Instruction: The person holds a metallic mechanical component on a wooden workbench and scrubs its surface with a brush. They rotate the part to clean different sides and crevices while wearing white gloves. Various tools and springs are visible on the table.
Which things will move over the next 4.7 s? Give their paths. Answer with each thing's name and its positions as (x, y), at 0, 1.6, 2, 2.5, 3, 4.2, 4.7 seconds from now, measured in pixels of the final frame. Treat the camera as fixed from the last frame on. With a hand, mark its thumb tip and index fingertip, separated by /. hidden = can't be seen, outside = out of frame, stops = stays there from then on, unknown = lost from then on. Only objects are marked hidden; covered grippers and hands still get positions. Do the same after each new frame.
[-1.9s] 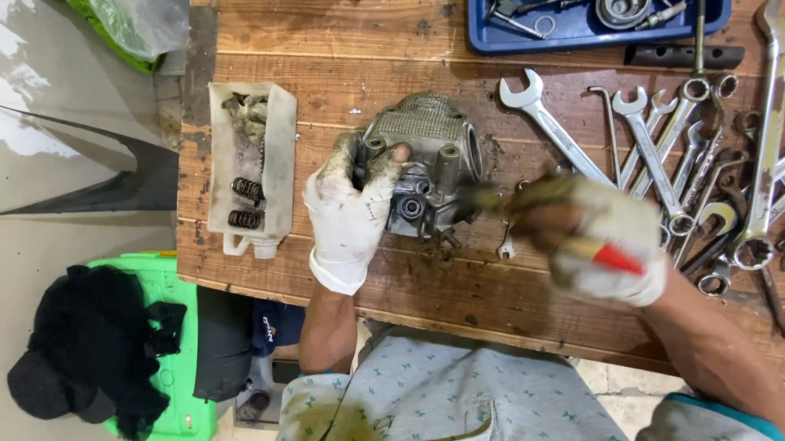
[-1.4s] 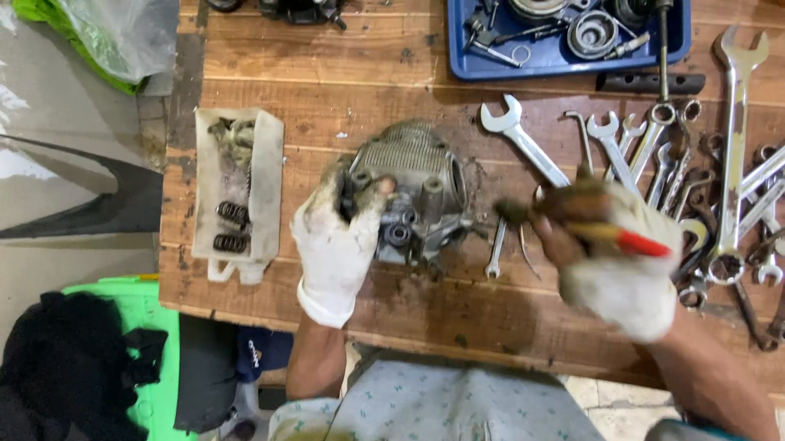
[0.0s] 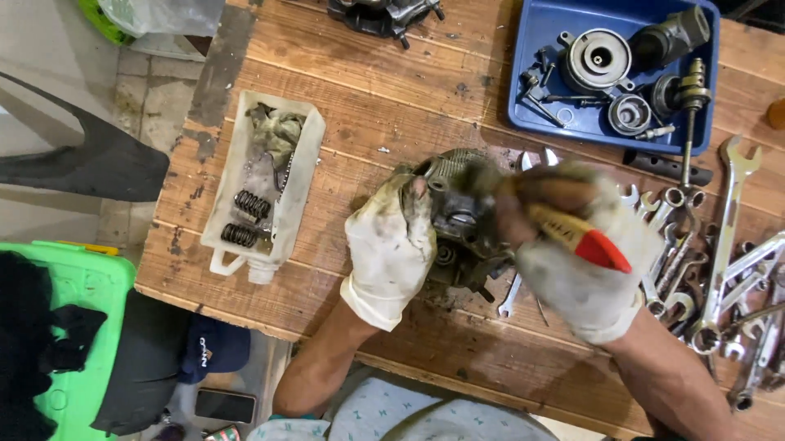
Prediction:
gray metal engine cylinder head: (457, 220) (453, 225) (439, 220) (448, 229) (452, 222) (461, 206) (457, 220)
paintbrush with red-tipped wooden handle: (540, 218) (519, 215) (457, 209) (428, 163) (507, 200) (489, 285) (535, 227)
left hand: (416, 199)/(418, 177) (453, 239)/(426, 170) (437, 232)/(443, 196) (429, 221)/(446, 187) (453, 234)/(430, 179) (440, 229)/(427, 157) (448, 229)/(427, 160)
right hand: (489, 209)/(489, 205) (478, 230)/(490, 226) (432, 214)/(414, 220) (383, 182)/(395, 179) (457, 212)/(474, 213) (470, 277)/(463, 273) (511, 231)/(525, 225)

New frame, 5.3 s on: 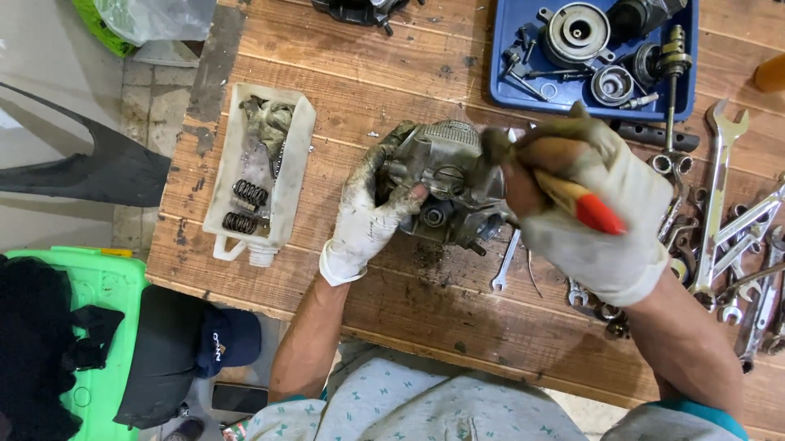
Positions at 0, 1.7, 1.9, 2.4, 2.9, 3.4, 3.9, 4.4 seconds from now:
paintbrush with red-tipped wooden handle: (549, 186) (514, 236) (611, 203) (570, 240) stops
thin scraping stick: (529, 267) (529, 267) (529, 267) (529, 267) (527, 260) (533, 265) (540, 271) (548, 277)
left hand: (424, 187)/(405, 137) (425, 191)/(404, 139) (425, 191)/(405, 140) (426, 189)/(406, 144) (423, 185)/(402, 157) (427, 182)/(404, 151) (431, 180)/(405, 136) (428, 182)/(405, 130)
right hand: (502, 165)/(522, 158) (505, 212)/(498, 212) (568, 196)/(581, 200) (558, 249)/(581, 240) (527, 283)/(538, 277) (532, 289)/(531, 273) (518, 284)/(527, 278) (543, 304)/(549, 290)

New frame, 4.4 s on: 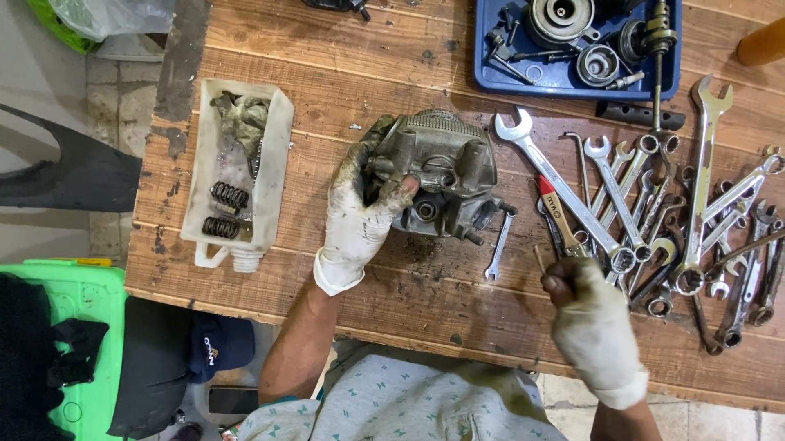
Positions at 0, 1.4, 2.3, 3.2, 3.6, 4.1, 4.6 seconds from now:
thin scraping stick: (542, 266) (540, 204) (525, 204) (532, 201) (530, 202) (528, 205) (504, 189)
left hand: (416, 178)/(388, 123) (410, 169)/(385, 134) (412, 168)/(387, 136) (409, 170)/(387, 144) (402, 179)/(380, 153) stops
right hand: (538, 292)/(544, 279) (498, 196)/(512, 214) (507, 190)/(506, 191) (497, 186)/(500, 188) (500, 194)/(504, 189) (499, 196)/(499, 193) (491, 208)/(487, 200)

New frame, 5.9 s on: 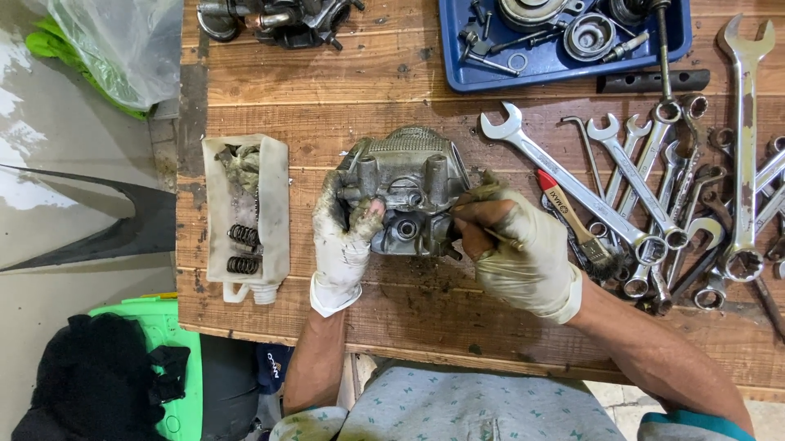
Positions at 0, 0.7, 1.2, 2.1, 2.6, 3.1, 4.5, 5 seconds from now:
gray metal engine cylinder head: (407, 192) (407, 193) (408, 195) (408, 192) (404, 193) (394, 201) stops
thin scraping stick: (478, 225) (482, 226) (484, 224) (454, 214) (483, 220) (472, 225) (466, 224) (458, 210)
left hand: (383, 203)/(357, 178) (385, 206)/(362, 183) (385, 210)/(360, 184) (386, 201)/(363, 177) (383, 190)/(360, 161) (380, 206)/(341, 180) (380, 213)/(336, 190) (382, 212)/(340, 188)
right hand: (464, 211)/(459, 205) (466, 211)/(461, 208) (467, 215)/(465, 202) (467, 232)/(453, 224) (465, 214)/(469, 201) (451, 210)/(455, 213) (455, 211)/(452, 211) (469, 208)/(454, 210)

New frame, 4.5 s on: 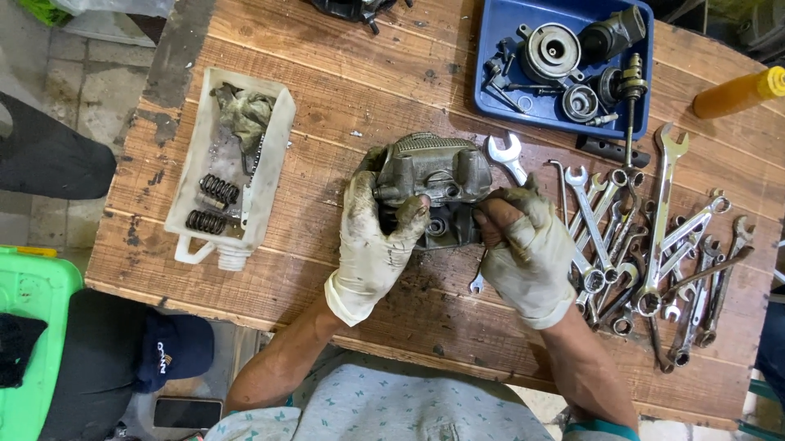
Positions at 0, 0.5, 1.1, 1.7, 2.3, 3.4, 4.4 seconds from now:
thin scraping stick: (493, 223) (487, 209) (504, 233) (510, 227) (503, 232) (501, 221) (509, 226)
right hand: (484, 209)/(483, 208) (496, 209)/(485, 208) (501, 206)/(492, 196) (490, 203)/(487, 204) (492, 209)/(487, 205) (480, 199)/(480, 198) (484, 201)/(487, 202)

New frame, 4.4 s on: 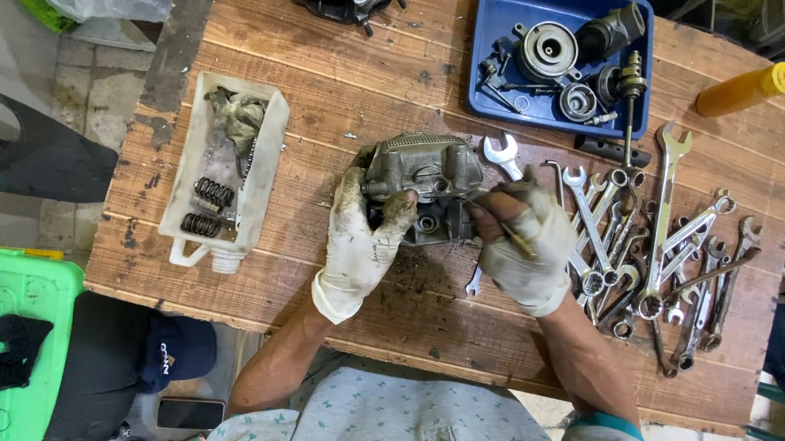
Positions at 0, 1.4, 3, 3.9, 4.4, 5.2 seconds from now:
paintbrush with red-tipped wooden handle: hidden (545, 244) (506, 250) (507, 248) (477, 256) (561, 236)
thin scraping stick: (503, 228) (515, 256) stops
right hand: (477, 202)/(479, 203) (526, 280)/(530, 293) (523, 242)/(512, 234) (481, 250)/(462, 255) (476, 271)/(468, 261) (530, 212)/(539, 214)

